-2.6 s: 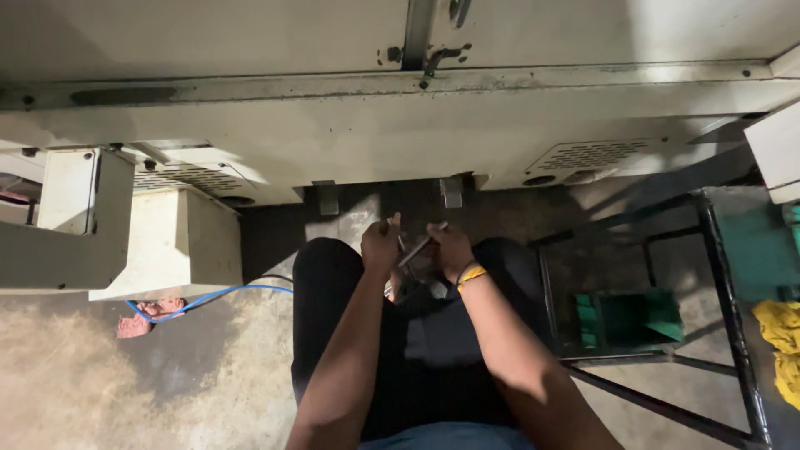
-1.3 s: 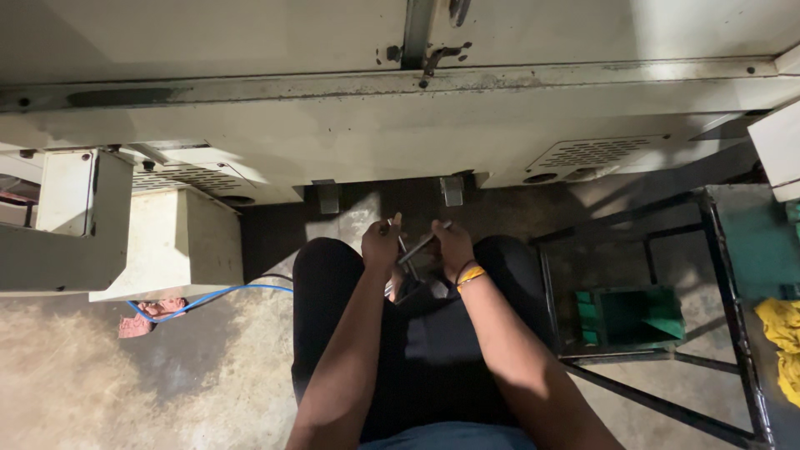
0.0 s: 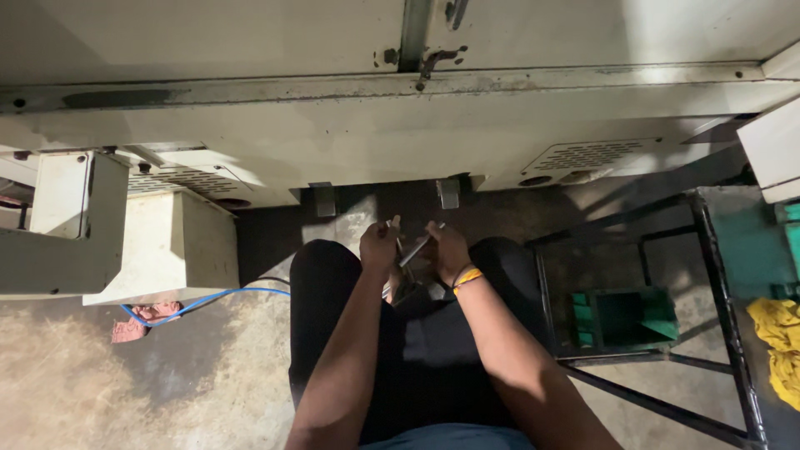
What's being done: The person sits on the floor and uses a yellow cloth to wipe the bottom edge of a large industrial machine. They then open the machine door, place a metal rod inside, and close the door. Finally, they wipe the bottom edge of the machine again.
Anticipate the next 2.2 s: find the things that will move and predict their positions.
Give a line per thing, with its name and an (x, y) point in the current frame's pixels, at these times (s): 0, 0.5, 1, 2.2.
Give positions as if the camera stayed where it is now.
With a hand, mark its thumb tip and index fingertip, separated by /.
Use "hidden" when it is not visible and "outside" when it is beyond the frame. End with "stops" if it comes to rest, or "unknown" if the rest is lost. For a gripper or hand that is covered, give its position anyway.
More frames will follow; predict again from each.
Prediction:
thin metal rod: (401, 254) (400, 253) (402, 257) outside
thin metal rod: (421, 245) (423, 246) (426, 243) (422, 86)
left hand: (398, 220)/(390, 227) (397, 215)/(392, 229) (398, 214)/(389, 229) outside
right hand: (430, 219)/(426, 222) (430, 219)/(428, 222) (433, 215)/(431, 217) (415, 50)/(425, 35)

